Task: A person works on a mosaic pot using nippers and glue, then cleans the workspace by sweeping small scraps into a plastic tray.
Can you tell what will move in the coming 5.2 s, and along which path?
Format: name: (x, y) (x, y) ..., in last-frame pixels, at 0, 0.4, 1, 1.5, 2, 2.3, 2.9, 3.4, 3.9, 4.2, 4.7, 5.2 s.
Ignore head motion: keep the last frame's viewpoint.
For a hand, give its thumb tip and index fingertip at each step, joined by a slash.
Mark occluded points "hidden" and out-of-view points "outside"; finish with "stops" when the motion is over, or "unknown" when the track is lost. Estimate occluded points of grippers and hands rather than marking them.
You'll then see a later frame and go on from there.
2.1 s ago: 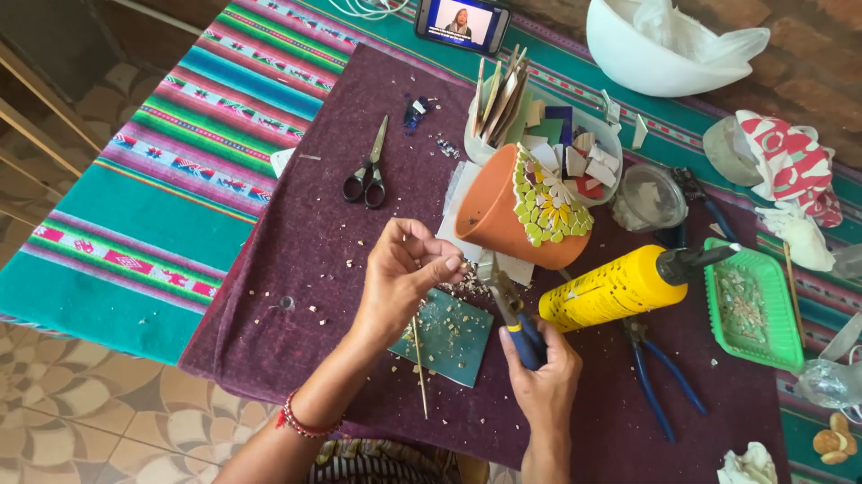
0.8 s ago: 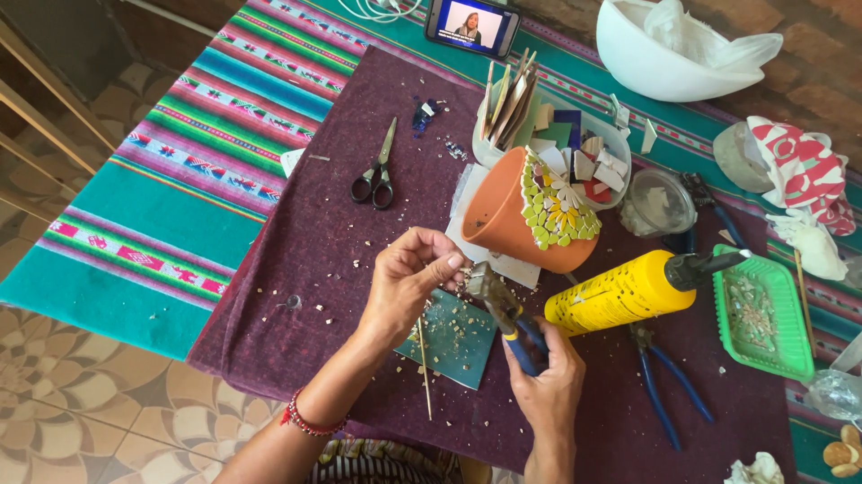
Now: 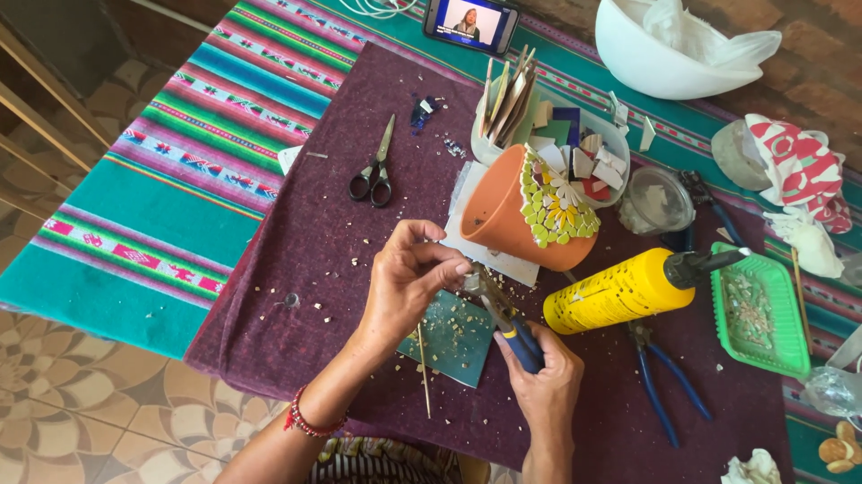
tile nippers with blue and yellow handles: (505, 319) (513, 310) (521, 311) (506, 315) (504, 315) (504, 316) (511, 318) (504, 318) (502, 319) (507, 319) (473, 321) (463, 329)
small green mosaic tile piece: (467, 269) (473, 268) (468, 266) (471, 273) (468, 275) (466, 277) (472, 275) (467, 275) (466, 276) (470, 275) (472, 259) (487, 281)
left hand: (464, 265)/(441, 243) (467, 274)/(467, 248) (461, 268)/(464, 256) (467, 276)/(464, 267) (465, 275)/(466, 270) (463, 278)/(464, 272) (467, 277)/(463, 269) (466, 276)/(463, 271) (465, 277)/(467, 269) (465, 275)/(468, 261) (463, 259)/(477, 256) (486, 286)/(486, 277)
right hand: (493, 339)/(512, 344) (503, 335)/(524, 328) (509, 333)/(527, 334) (499, 340)/(521, 323) (497, 341)/(520, 321) (497, 341)/(518, 322) (500, 339)/(517, 349) (496, 342)/(516, 324) (494, 344)/(512, 327) (496, 341)/(513, 348) (463, 356)/(515, 302) (573, 337)/(582, 356)

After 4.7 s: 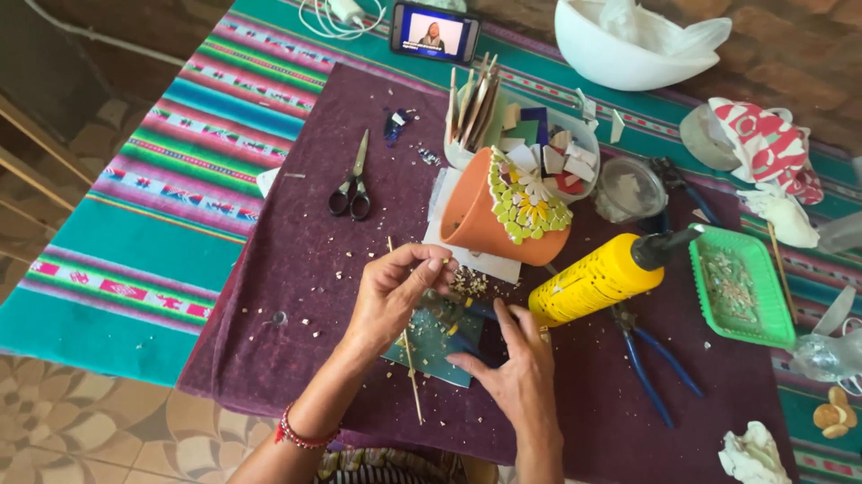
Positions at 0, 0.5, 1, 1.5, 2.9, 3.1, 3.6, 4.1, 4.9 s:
yellow glue bottle: (599, 278) (599, 278) (597, 274) (652, 266) (640, 184) (640, 183) (631, 182) (673, 221) (582, 290)
small green mosaic tile piece: (444, 261) (460, 281) (468, 247) (470, 236) (452, 227) (451, 228) (452, 227) (461, 219) hidden
left hand: (436, 262)/(450, 258) (460, 286)/(459, 277) (476, 252)/(470, 239) (470, 243)/(469, 233) (454, 232)/(448, 223) (453, 231)/(448, 222) (453, 231)/(448, 219) (465, 223)/(463, 218) (472, 205)/(475, 199)
right hand: (449, 358)/(496, 299) (550, 328)/(559, 345) (531, 301)/(595, 286) (674, 335)/(742, 313) (606, 159)/(715, 144) (602, 156)/(714, 138) (583, 157)/(694, 140) (708, 188)/(739, 184) (585, 297)/(560, 276)

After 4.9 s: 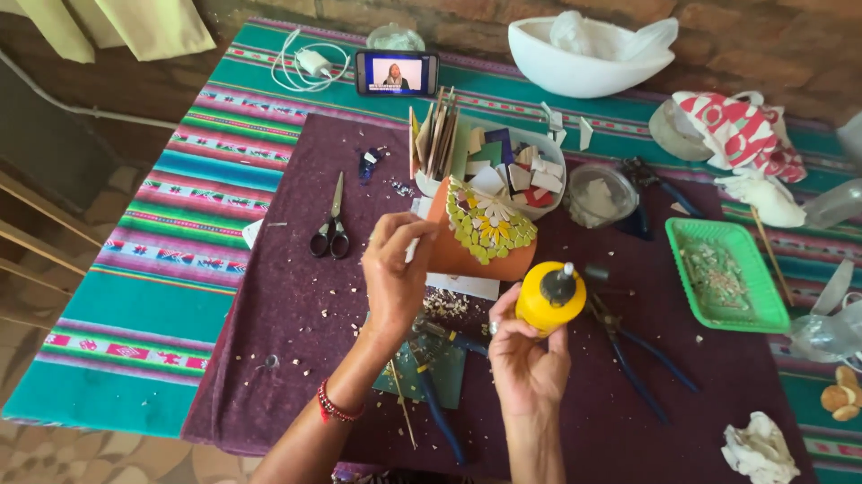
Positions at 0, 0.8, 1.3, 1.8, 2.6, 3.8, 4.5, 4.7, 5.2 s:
yellow glue bottle: (550, 298) (580, 290) (568, 286) stops
left hand: (432, 232)/(434, 226) (484, 332)/(486, 340) (479, 297)/(454, 307) (441, 236)/(439, 225) (430, 248)/(430, 227) (432, 250)/(423, 211) stops
right hand: (554, 305)/(530, 286) (578, 304)/(546, 293) (591, 330)/(530, 318) (454, 250)/(458, 227) (455, 236)/(458, 232) (454, 259)/(446, 273) (456, 261)/(447, 268) (446, 257)/(441, 265) (454, 259)/(446, 264)

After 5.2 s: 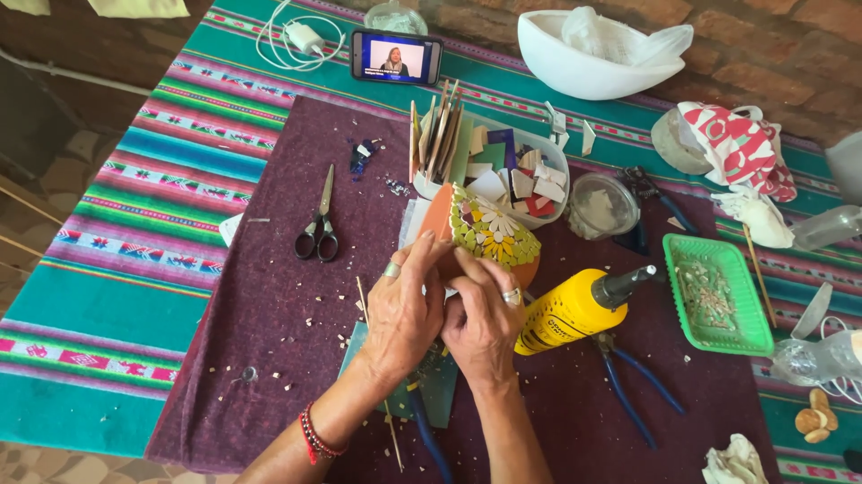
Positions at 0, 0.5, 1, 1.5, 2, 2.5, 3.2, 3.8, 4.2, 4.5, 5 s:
right hand: (457, 278)/(448, 285) (471, 278)/(458, 290) (476, 283)/(459, 291) (476, 285)/(464, 294) (475, 288)/(461, 299) (470, 286)/(451, 294) (465, 288)/(448, 291) (463, 280)/(450, 288) stops

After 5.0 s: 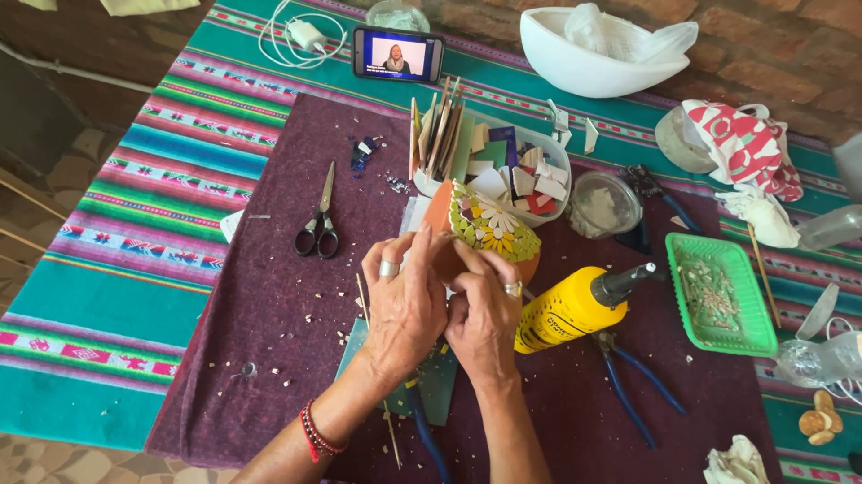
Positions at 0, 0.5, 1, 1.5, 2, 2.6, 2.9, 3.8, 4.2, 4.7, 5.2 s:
left hand: (424, 268)/(426, 222) (425, 270)/(424, 222) (430, 252)/(429, 211) (449, 241)/(442, 206) (452, 241)/(441, 205) (449, 244)/(439, 208) (418, 270)/(404, 237) (432, 271)/(425, 240) (433, 267)/(430, 235) (430, 270)/(426, 234) (430, 270)/(420, 232)
right hand: (462, 278)/(456, 287) (462, 279)/(449, 285) (465, 279)/(453, 292) (481, 283)/(470, 288) (479, 286)/(468, 291) (481, 286)/(468, 294) (485, 299)/(482, 308) (489, 291)/(482, 290) (479, 284)/(471, 275) (484, 279)/(478, 275) (477, 279)/(473, 272)

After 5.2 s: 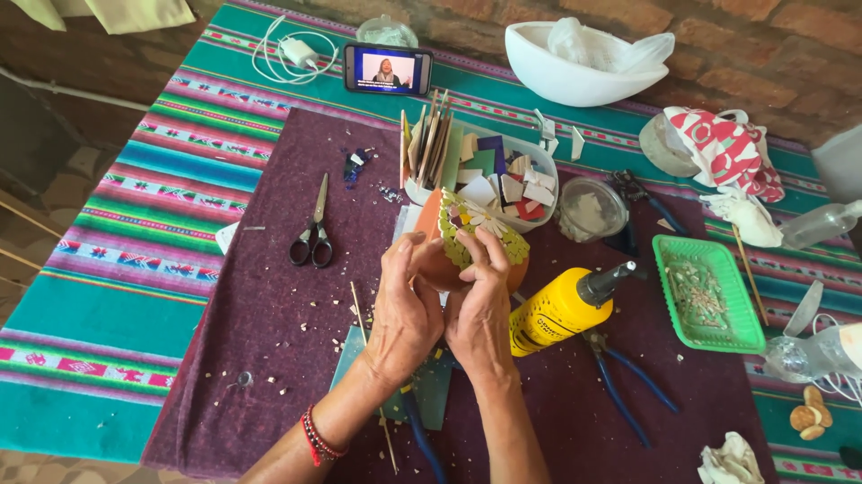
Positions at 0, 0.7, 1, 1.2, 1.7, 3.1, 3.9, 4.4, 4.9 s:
yellow glue bottle: (562, 309) (562, 309) (562, 309) (562, 309) (562, 309) (630, 240) (615, 251) stops
blue-handled pliers: (614, 371) (614, 371) (614, 371) (614, 371) (614, 371) (614, 371) (603, 352) (567, 393) (567, 393)
left hand: (418, 275)/(406, 237) (442, 286)/(438, 276) (446, 287)/(440, 287) (448, 283)/(445, 283) (428, 279)/(442, 268) (626, 272)/(620, 209) (568, 380)/(567, 383) (514, 414)/(537, 372) (547, 435)/(550, 383)
right hand: (464, 282)/(461, 275) (453, 279)/(466, 295) (458, 275)/(456, 289) (456, 282)/(454, 287) (441, 321)/(441, 308) (580, 287)/(674, 251) (604, 365)/(602, 331) (549, 364)/(549, 360) (572, 327)/(572, 313)

